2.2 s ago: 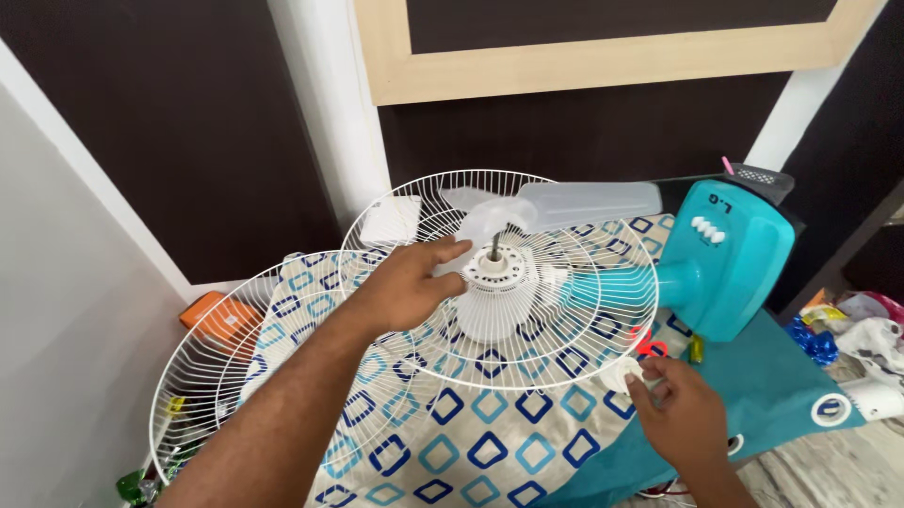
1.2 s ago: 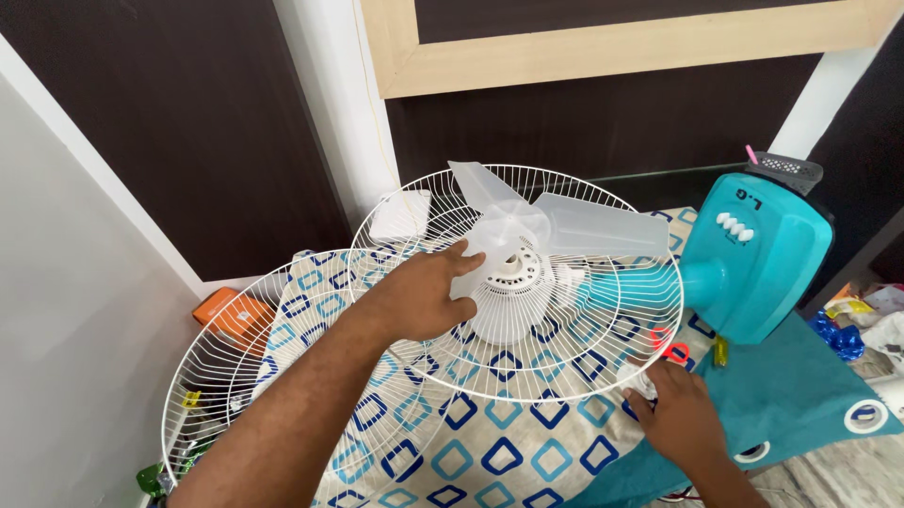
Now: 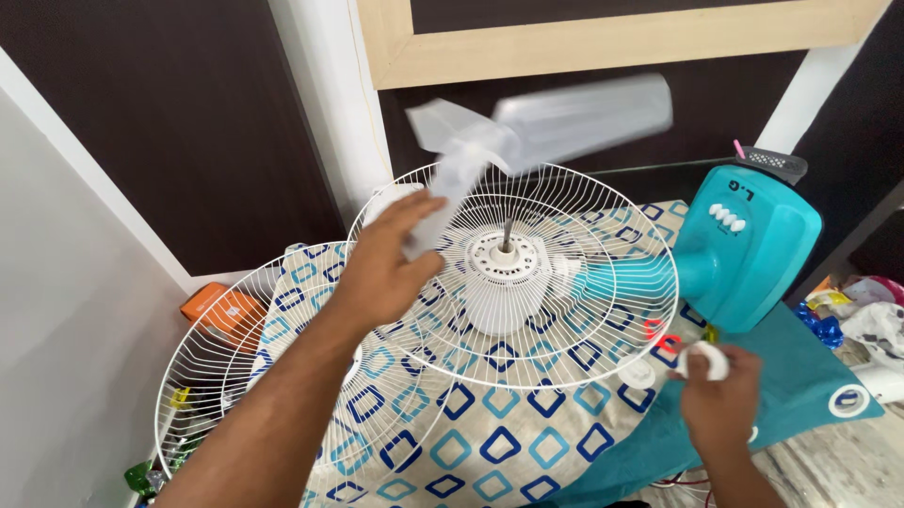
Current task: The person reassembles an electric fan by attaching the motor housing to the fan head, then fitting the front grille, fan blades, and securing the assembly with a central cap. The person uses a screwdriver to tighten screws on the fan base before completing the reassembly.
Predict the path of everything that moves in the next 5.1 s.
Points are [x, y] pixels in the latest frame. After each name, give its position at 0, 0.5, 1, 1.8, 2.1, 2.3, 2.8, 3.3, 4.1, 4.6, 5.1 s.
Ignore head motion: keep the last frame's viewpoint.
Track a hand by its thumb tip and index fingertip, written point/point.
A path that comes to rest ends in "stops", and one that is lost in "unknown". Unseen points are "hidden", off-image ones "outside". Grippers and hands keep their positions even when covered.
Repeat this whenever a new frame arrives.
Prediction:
translucent three-blade fan propeller: [480, 145] [248, 291] [281, 356] [317, 357] stops
white plastic lock ring: [702, 361] [644, 229] [538, 217] [519, 260] [515, 258] [512, 259] [513, 259] [520, 272] stops
left hand: [435, 261]/[445, 200] [271, 394]/[243, 350] [314, 440]/[279, 391] [476, 307]/[470, 262] [507, 311]/[489, 243] [509, 320]/[484, 241] [511, 322]/[484, 242] [515, 341]/[489, 250] [517, 342]/[492, 254] [512, 345]/[491, 254] [511, 347]/[491, 254]
right hand: [696, 348]/[718, 342] [637, 230]/[640, 213] [541, 208]/[536, 198] [510, 274]/[521, 249] [510, 278]/[521, 250] [512, 277]/[512, 253] [505, 276]/[518, 261] [514, 301]/[519, 260] [510, 293]/[538, 265] [510, 298]/[517, 257] [508, 307]/[517, 261]

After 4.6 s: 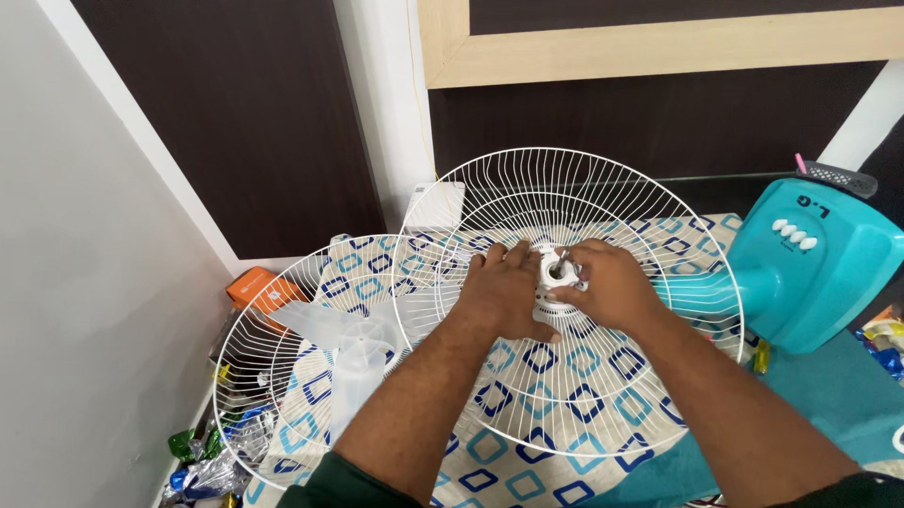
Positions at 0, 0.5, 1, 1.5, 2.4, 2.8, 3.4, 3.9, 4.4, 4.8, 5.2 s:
right hand: [551, 299]/[560, 258] [548, 308]/[560, 262] [541, 297]/[578, 270] [545, 301]/[587, 274] [546, 306]/[581, 260] [547, 305]/[588, 282] [546, 320]/[559, 252] [556, 312]/[580, 293] [574, 287]/[546, 256] [554, 296]/[573, 266] [544, 294]/[580, 280]

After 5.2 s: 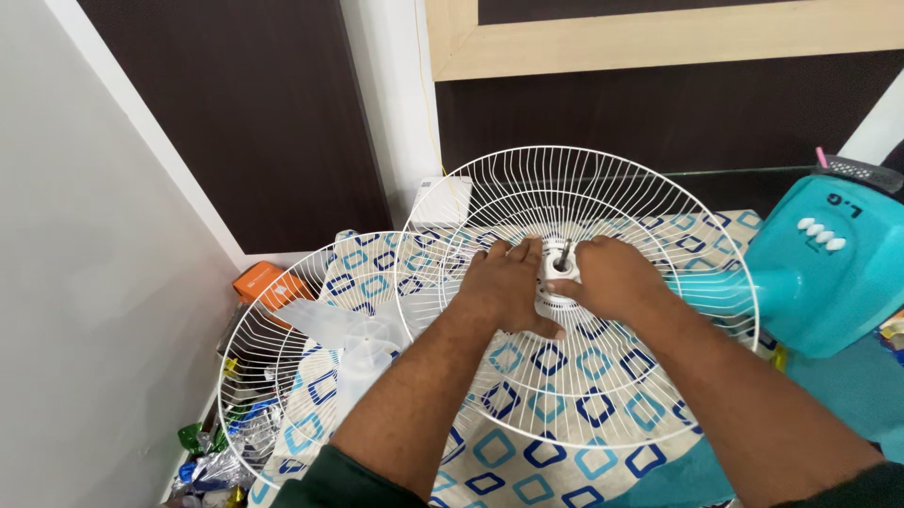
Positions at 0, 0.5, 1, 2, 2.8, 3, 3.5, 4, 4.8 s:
translucent three-blade fan propeller: [367, 346] [367, 346] [368, 335] [306, 268] [567, 228] [571, 200] [568, 205] [568, 200] [578, 193]
left hand: [553, 342]/[531, 238] [481, 268]/[461, 232] [395, 386]/[326, 336] [348, 312]/[323, 304] [479, 314]/[466, 296] [477, 321]/[466, 304] [467, 328]/[466, 311] [467, 333]/[466, 318] [465, 334]/[467, 321]
right hand: [553, 293]/[590, 279] [560, 339]/[583, 293] [520, 342]/[544, 317] [467, 429]/[480, 305] [656, 292]/[629, 243] [658, 286]/[634, 232] [687, 272]/[629, 224] [695, 254]/[638, 212] [693, 267]/[651, 218]

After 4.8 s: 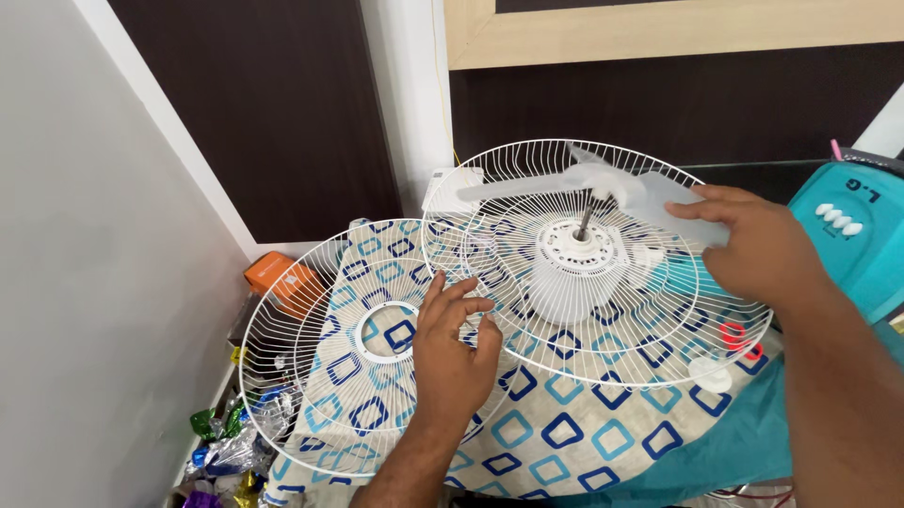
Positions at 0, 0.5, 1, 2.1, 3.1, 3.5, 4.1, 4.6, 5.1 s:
translucent three-blade fan propeller: [600, 183] [592, 200] [583, 219] [589, 219] [587, 225] stops
white blade cap: [709, 374] [709, 374] [709, 374] [710, 373] [745, 203] [592, 215] [587, 218] stops
left hand: [488, 322]/[491, 309] [486, 326]/[491, 315] [490, 323]/[491, 312] [476, 381]/[435, 350] [605, 238]/[570, 195] [609, 254]/[587, 209] [605, 259]/[555, 178] stops
right hand: [715, 257]/[673, 208] [710, 262]/[662, 218] [619, 298]/[633, 246] [699, 379]/[714, 355] [727, 220]/[737, 192] [596, 229]/[585, 204] [584, 231]/[605, 224] [586, 234]/[614, 228] [596, 232]/[619, 237]

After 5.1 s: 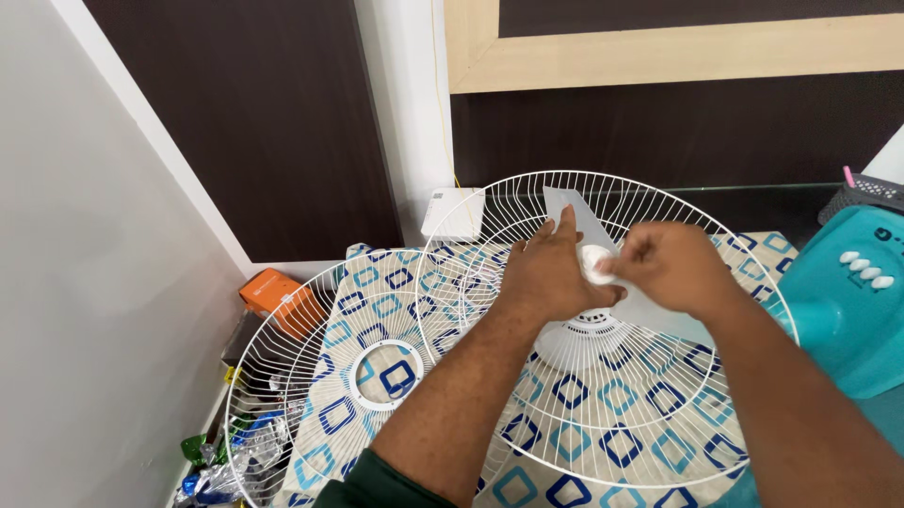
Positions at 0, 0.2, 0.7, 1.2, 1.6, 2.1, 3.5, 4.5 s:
left hand: [621, 302]/[559, 209] [623, 303]/[558, 209] [620, 301]/[560, 210] [620, 299]/[562, 214] [620, 300]/[566, 217] [617, 299]/[572, 223] [614, 305]/[583, 241] [614, 304]/[589, 245]
right hand: [606, 271]/[630, 276] [626, 224]/[614, 256] [621, 238]/[623, 245] [592, 265]/[599, 249] [601, 266]/[584, 250] [599, 273]/[582, 251] [617, 254]/[629, 226] [609, 238]/[618, 233]

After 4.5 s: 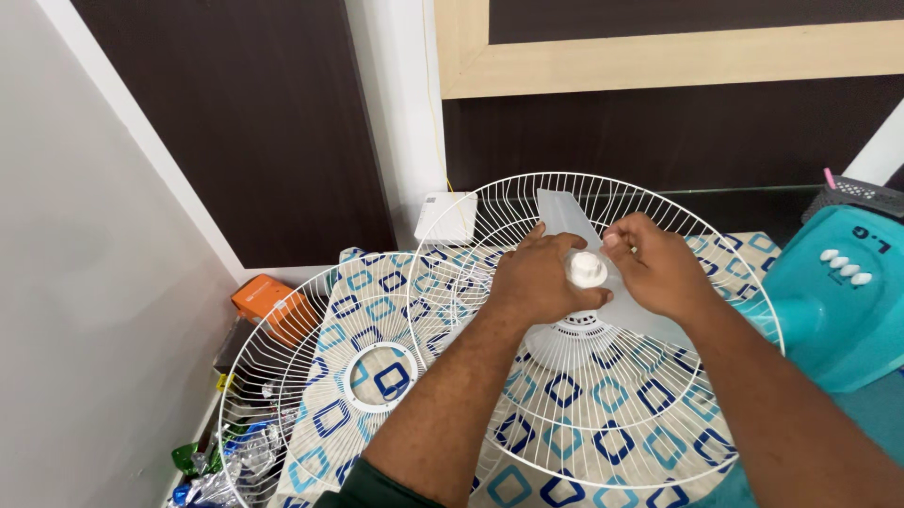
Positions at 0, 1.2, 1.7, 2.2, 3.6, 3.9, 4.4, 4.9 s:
white wire front grille: [380, 377] [380, 377] [380, 377] [380, 377] [355, 381] [252, 451] [61, 335] [575, 208]
left hand: [604, 303]/[579, 246] [603, 302]/[567, 260] [606, 302]/[577, 258] [593, 293]/[564, 250] outside/[340, 494] outside outside [257, 342]/[296, 364]
right hand: [598, 240]/[607, 235] [585, 273]/[608, 253] [574, 279]/[614, 256] [599, 271]/[614, 243] [691, 355]/[703, 341] [684, 359]/[698, 347] [684, 358]/[697, 344] outside/[850, 252]

